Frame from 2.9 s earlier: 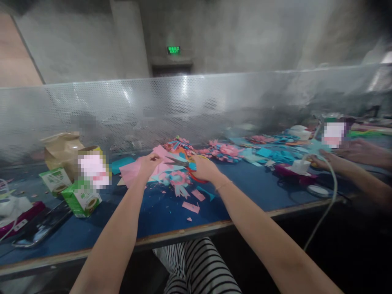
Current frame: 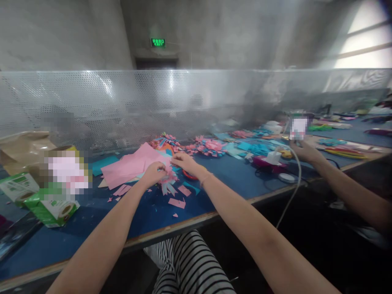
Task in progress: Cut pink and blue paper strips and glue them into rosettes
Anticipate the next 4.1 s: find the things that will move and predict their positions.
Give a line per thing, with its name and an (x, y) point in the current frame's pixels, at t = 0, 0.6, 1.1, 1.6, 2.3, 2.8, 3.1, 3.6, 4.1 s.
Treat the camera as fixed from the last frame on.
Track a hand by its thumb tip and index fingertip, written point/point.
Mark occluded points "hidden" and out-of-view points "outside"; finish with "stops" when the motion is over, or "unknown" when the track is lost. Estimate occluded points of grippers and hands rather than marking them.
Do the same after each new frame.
right hand: (171, 161)/(172, 163) (176, 158)/(179, 163) (173, 164)/(175, 164) (172, 168)/(173, 168) (174, 168)/(175, 169) (174, 168)/(175, 169) (172, 170)/(174, 167) (173, 169)/(175, 169) (179, 160)/(181, 160)

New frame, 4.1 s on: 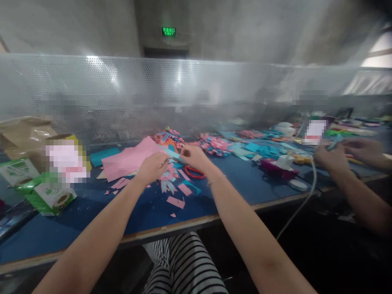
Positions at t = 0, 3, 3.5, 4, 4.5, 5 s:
narrow pink paper strip: (173, 157) (169, 167) (170, 168) (172, 169) (167, 167) (162, 165)
yellow hot glue gun: (303, 160) hidden hidden hidden (256, 111) (219, 131)
left hand: (167, 162)/(169, 163) (169, 167)/(162, 177) (170, 168)/(163, 179) (173, 168)/(164, 178) (160, 158)/(156, 168) (159, 165)/(163, 168)

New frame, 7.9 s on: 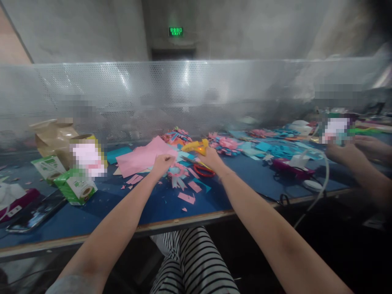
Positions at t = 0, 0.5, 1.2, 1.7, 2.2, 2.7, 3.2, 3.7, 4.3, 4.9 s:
yellow hot glue gun: (197, 146) (198, 149) (208, 161) stops
left hand: (174, 158)/(173, 165) (174, 157)/(173, 157) (178, 157)/(174, 157) (177, 157)/(174, 156) (177, 156)/(174, 155) (179, 157)/(178, 157) (179, 158)/(178, 158) (179, 158)/(179, 159) (181, 159)/(180, 159) (182, 157)/(181, 158)
right hand: (199, 154)/(196, 150) (196, 159)/(198, 150) (179, 160)/(178, 162) (183, 162)/(177, 161) (179, 160)/(180, 163) (181, 155)/(181, 156) stops

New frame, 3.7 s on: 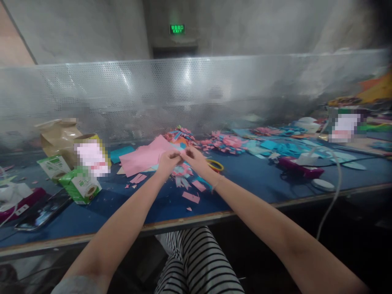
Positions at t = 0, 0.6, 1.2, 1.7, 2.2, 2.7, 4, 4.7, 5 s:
narrow pink paper strip: (183, 154) (183, 152) (184, 153) (181, 151) (169, 152) (174, 159) (179, 165) stops
left hand: (182, 157)/(183, 158) (185, 158)/(184, 158) (186, 156)/(185, 157) (182, 154)/(181, 156) (160, 160)/(164, 155) (174, 164)/(173, 165) (178, 168)/(179, 166) (180, 168)/(181, 166) (179, 169)/(180, 169)
right hand: (182, 154)/(186, 155) (183, 153)/(186, 155) (184, 153)/(186, 155) (182, 154)/(184, 154) (189, 151)/(193, 152) (199, 152)/(201, 153) (194, 161)/(194, 158) (195, 160)/(195, 158) (196, 156)/(197, 155)

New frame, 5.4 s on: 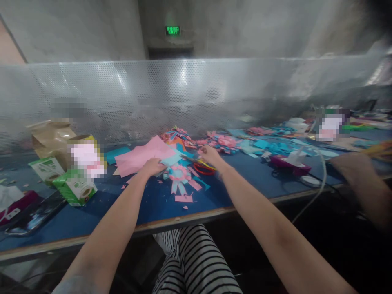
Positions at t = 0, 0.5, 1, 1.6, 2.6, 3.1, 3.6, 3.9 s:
left hand: (167, 167)/(163, 164) (165, 169)/(165, 169) (165, 162)/(165, 167) (166, 165)/(166, 169) (173, 159)/(174, 161) (182, 161)/(181, 163) (180, 160)/(180, 162) (185, 160)/(180, 162)
right hand: (200, 152)/(200, 152) (212, 154)/(213, 154) (206, 149)/(208, 149) (198, 153)/(200, 149) (193, 152)/(196, 154) (182, 160)/(184, 159) stops

